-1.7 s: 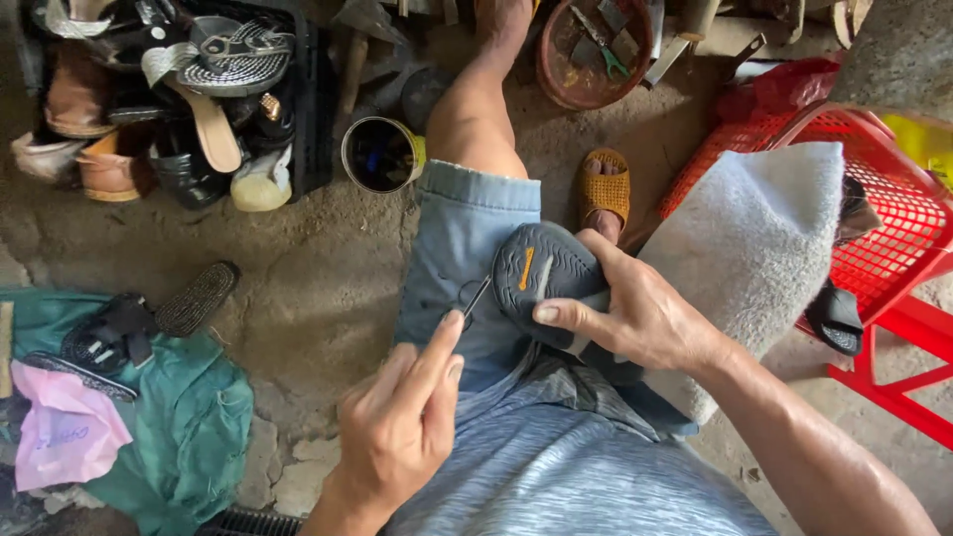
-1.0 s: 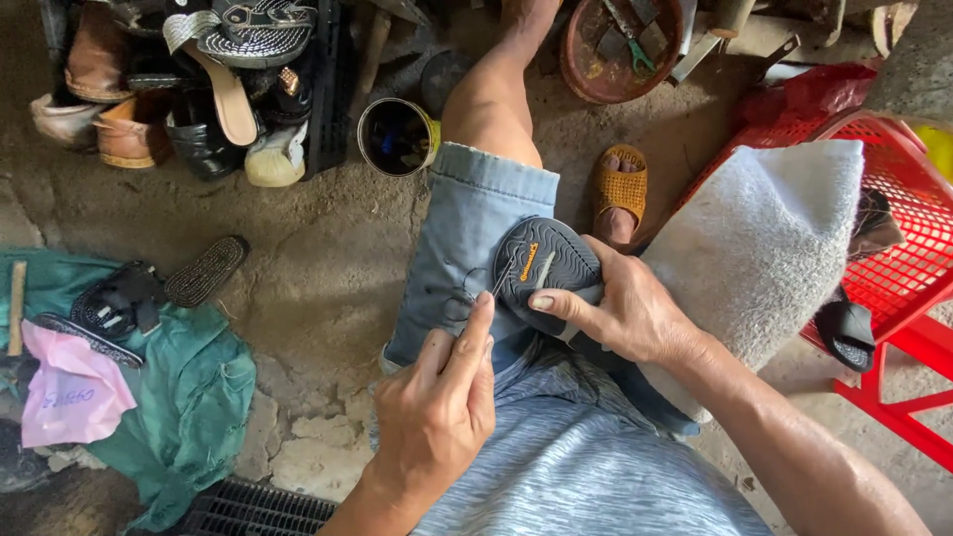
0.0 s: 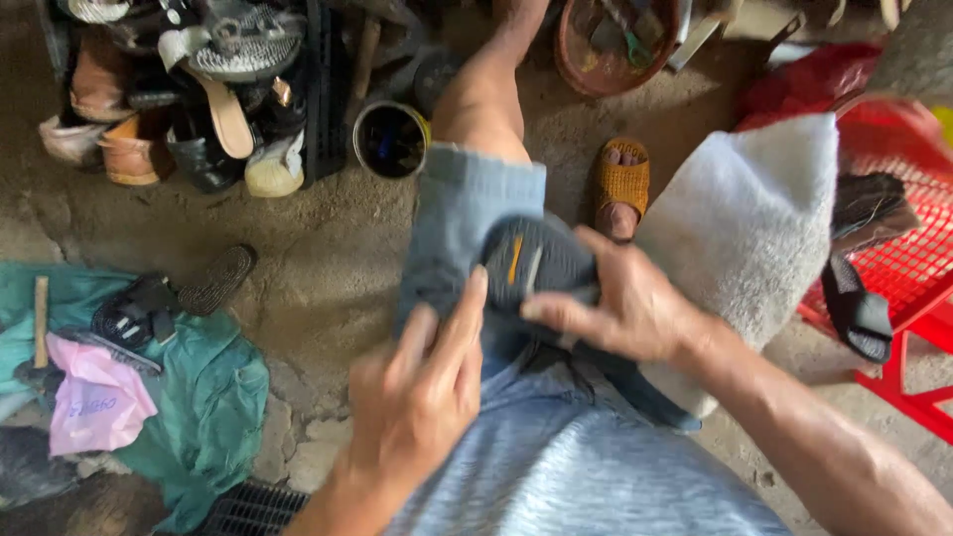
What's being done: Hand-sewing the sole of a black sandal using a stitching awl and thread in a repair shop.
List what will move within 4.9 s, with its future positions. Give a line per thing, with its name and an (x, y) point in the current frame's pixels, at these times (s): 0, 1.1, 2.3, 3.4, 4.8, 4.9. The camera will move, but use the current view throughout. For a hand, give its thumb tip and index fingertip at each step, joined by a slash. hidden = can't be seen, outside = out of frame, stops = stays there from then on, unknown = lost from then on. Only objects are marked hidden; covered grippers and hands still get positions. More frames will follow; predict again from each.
black sandal with grey sole: (558, 286) (555, 279) (579, 295) (590, 262) (663, 358) (669, 353)
awl with dark handle: (481, 268) hidden hidden hidden (505, 481) (506, 474)
left hand: (468, 323)/(480, 277) (441, 311)/(456, 276) (453, 331)/(454, 296) (413, 277)/(452, 241) (527, 446)/(585, 465) (541, 461)/(581, 431)
right hand: (531, 311)/(544, 262) (523, 313)/(572, 255) (513, 292)/(507, 294) (510, 280)/(498, 285) (799, 381)/(726, 323) (790, 377)/(740, 325)

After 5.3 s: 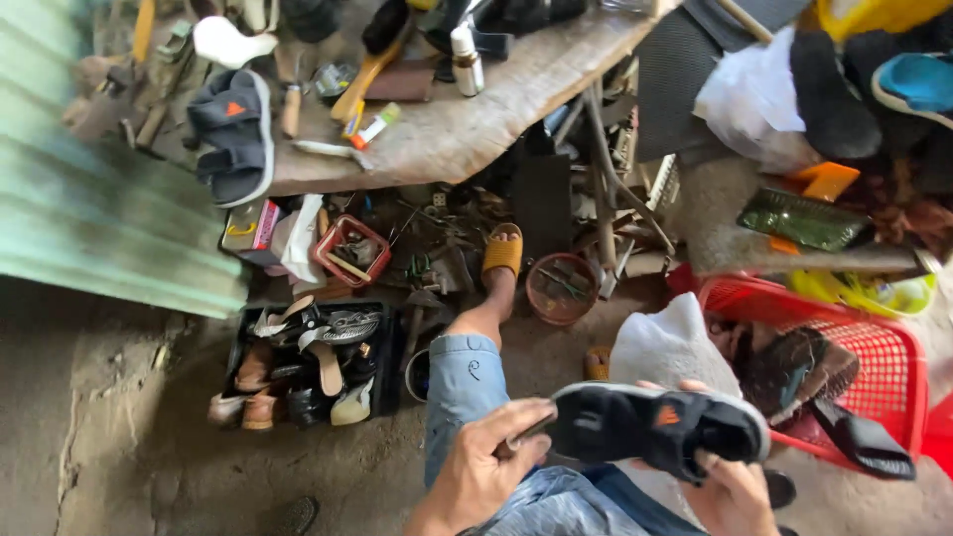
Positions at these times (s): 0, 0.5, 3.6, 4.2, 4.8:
black sandal with grey sole: (655, 427) (689, 386) (704, 419) (687, 471) (717, 477)
awl with dark handle: (521, 435) (356, 233) hidden hidden hidden
stitching awl with light wooden handle: (290, 95) hidden hidden (551, 408) (653, 413)
left hand: (546, 441)/(554, 412) (363, 261)/(348, 218) (321, 173)/(323, 157) (525, 435)/(535, 416) (619, 452)/(640, 420)
right hand: (704, 453)/(683, 385) (734, 396)/(728, 361) (695, 454)/(748, 422) (751, 501)/(730, 457) (790, 491)/(735, 445)

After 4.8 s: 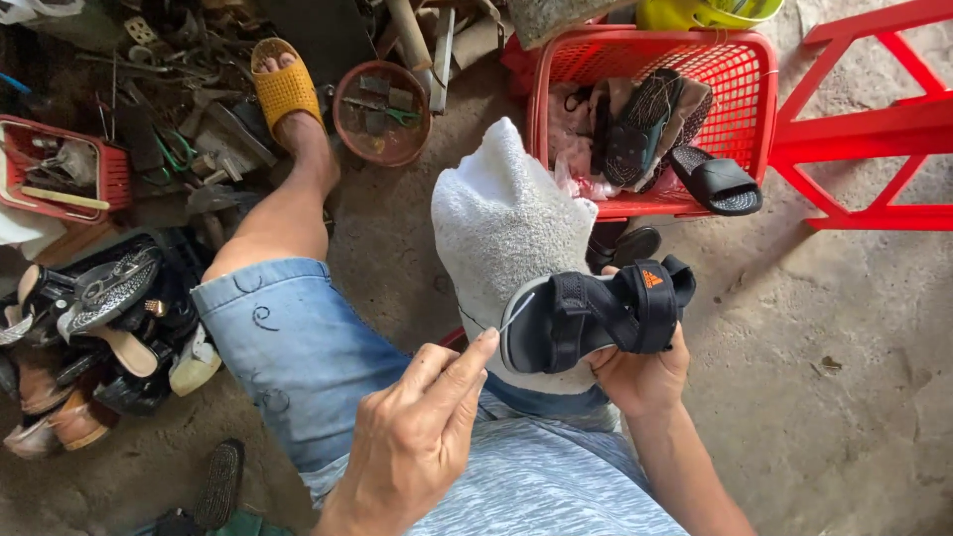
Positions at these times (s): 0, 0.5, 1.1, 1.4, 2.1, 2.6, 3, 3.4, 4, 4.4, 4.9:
black sandal with grey sole: (596, 317) (603, 313) (603, 310) (597, 388) (508, 399) (610, 353) (598, 373) (600, 338) (599, 329) (599, 332) (508, 409)
stitching awl with light wooden handle: (499, 329) (519, 320) (514, 315) (492, 323) (466, 328) (448, 331) (490, 322) (496, 346) (517, 323) (513, 321) hidden
left hand: (476, 379)/(490, 331) (494, 371)/(512, 322) (489, 366)/(510, 318) (449, 365)/(491, 319) (417, 361)/(436, 336) (429, 366)/(442, 328) (552, 349)/(497, 322) (521, 360)/(509, 326) (485, 368)/(514, 325) (483, 361)/(511, 321) (430, 361)/(461, 336)
right hand: (666, 314)/(610, 271) (645, 304)/(608, 262) (667, 310)/(612, 266) (620, 386)/(606, 352) (519, 445)/(481, 419) (627, 385)/(620, 309) (608, 409)/(624, 331) (642, 346)/(623, 292) (665, 326)/(608, 289) (667, 332)/(612, 298) (532, 440)/(506, 399)

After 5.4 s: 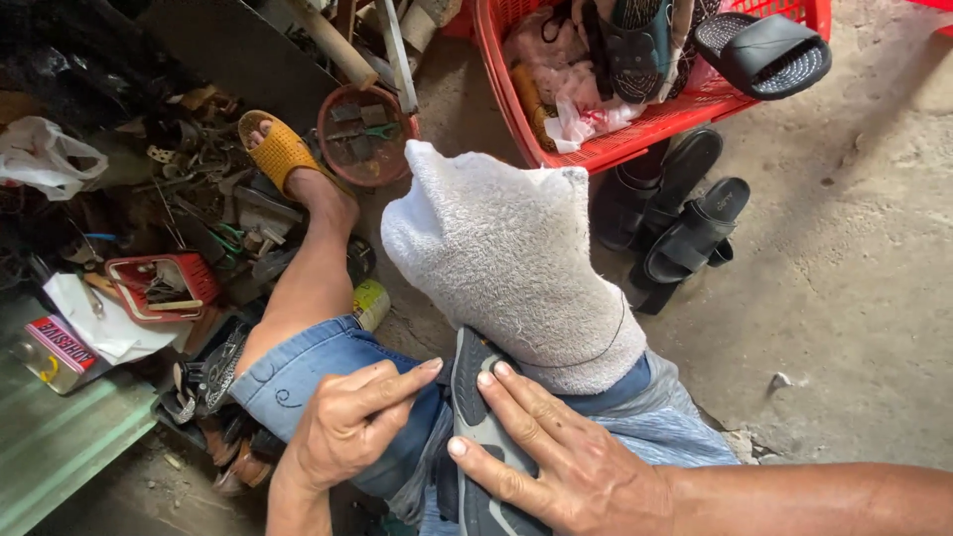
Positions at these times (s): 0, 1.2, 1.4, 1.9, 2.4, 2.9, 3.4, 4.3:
black sandal with grey sole: (484, 444) (492, 448) (483, 451) (417, 455) stops
stitching awl with light wooden handle: hidden (453, 356) (437, 369) (342, 430) (337, 421) (325, 444) (325, 444) hidden
thin black thread: (584, 360) (584, 360) (584, 360) (538, 358) (496, 356) (445, 462) (416, 445) (371, 420)
left hand: (410, 393)/(436, 363) (430, 381)/(453, 354) (422, 392)/(439, 363) (370, 415)/(368, 400) (362, 400)/(359, 389) outside/(384, 512) outside/(121, 524) (284, 487)/(291, 470)
right hand: (514, 481)/(459, 447) (520, 469)/(464, 455) (517, 481)/(460, 466) (501, 419)/(476, 397) (524, 383)/(520, 367) (461, 494)/(461, 474) (317, 296)/(324, 272) (408, 426)/(394, 418)

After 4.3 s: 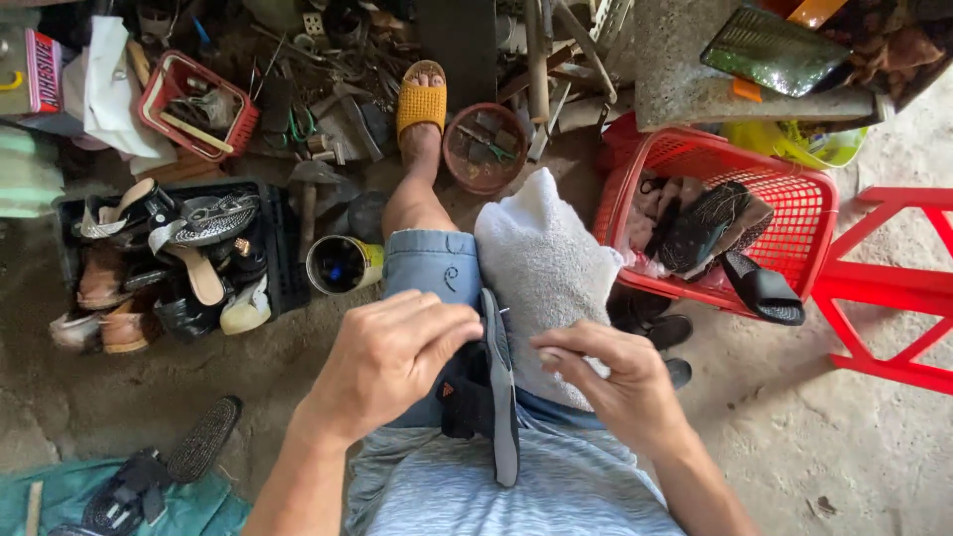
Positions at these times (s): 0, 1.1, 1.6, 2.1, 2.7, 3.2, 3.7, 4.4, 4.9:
stitching awl with light wooden handle: hidden hidden (462, 325) (397, 336) (441, 333) (359, 374) (323, 364) (399, 351) (443, 343)
thin black thread: (514, 337) hidden hidden hidden (562, 329) (560, 306) (538, 304) hidden hidden
left hand: (479, 332)/(472, 326) (484, 352)/(478, 329) (505, 348)/(447, 340) (438, 364)/(375, 367) (452, 330)/(460, 301) (407, 373)/(408, 391) (382, 355)/(335, 386) (110, 386)/(121, 379) (440, 349)/(451, 343)
right hand: (546, 358)/(534, 346) (541, 337)/(499, 288) (538, 332)/(488, 309) (553, 346)/(493, 301) (719, 360)/(723, 307) (490, 378)/(530, 290) (488, 356)/(524, 276) (598, 366)/(601, 341) (663, 358)/(670, 330)

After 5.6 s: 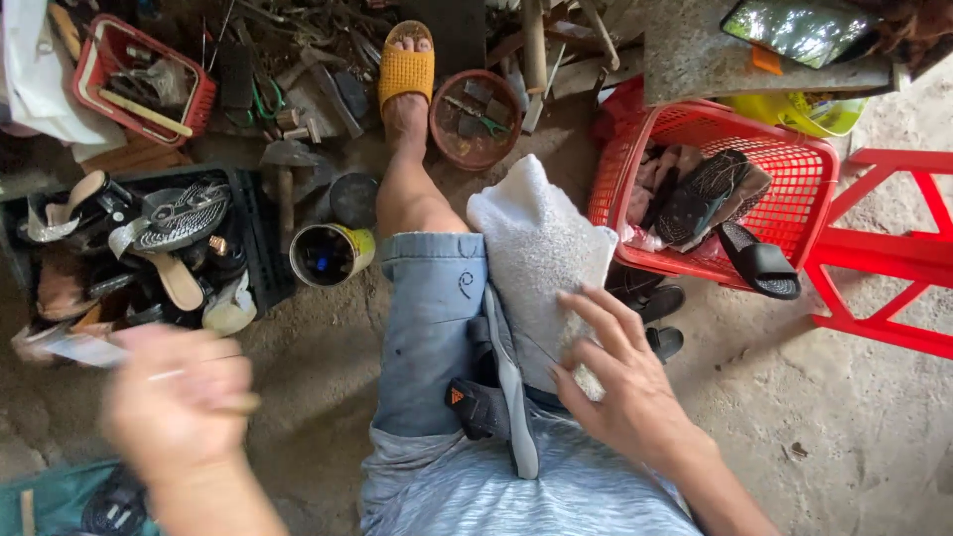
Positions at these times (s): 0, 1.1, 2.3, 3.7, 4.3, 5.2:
black sandal with grey sole: (496, 384) (507, 379) (543, 349) (621, 300) (632, 301) (625, 336)
stitching awl with light wooden handle: (194, 387) (199, 347) hidden (357, 361) (238, 311) (110, 356)
thin black thread: (542, 351) hidden hidden hidden (440, 324) hidden
left hand: (153, 327)/(154, 364) (243, 353)/(236, 347) (657, 470)/(642, 469) (402, 345)/(407, 340) (279, 326)/(281, 323) (116, 371)/(92, 349)
right hand: (555, 368)/(569, 369) (544, 418)/(531, 389) (589, 408)/(584, 333) (702, 328)/(678, 345) (716, 332)/(663, 277) (645, 415)/(699, 334)

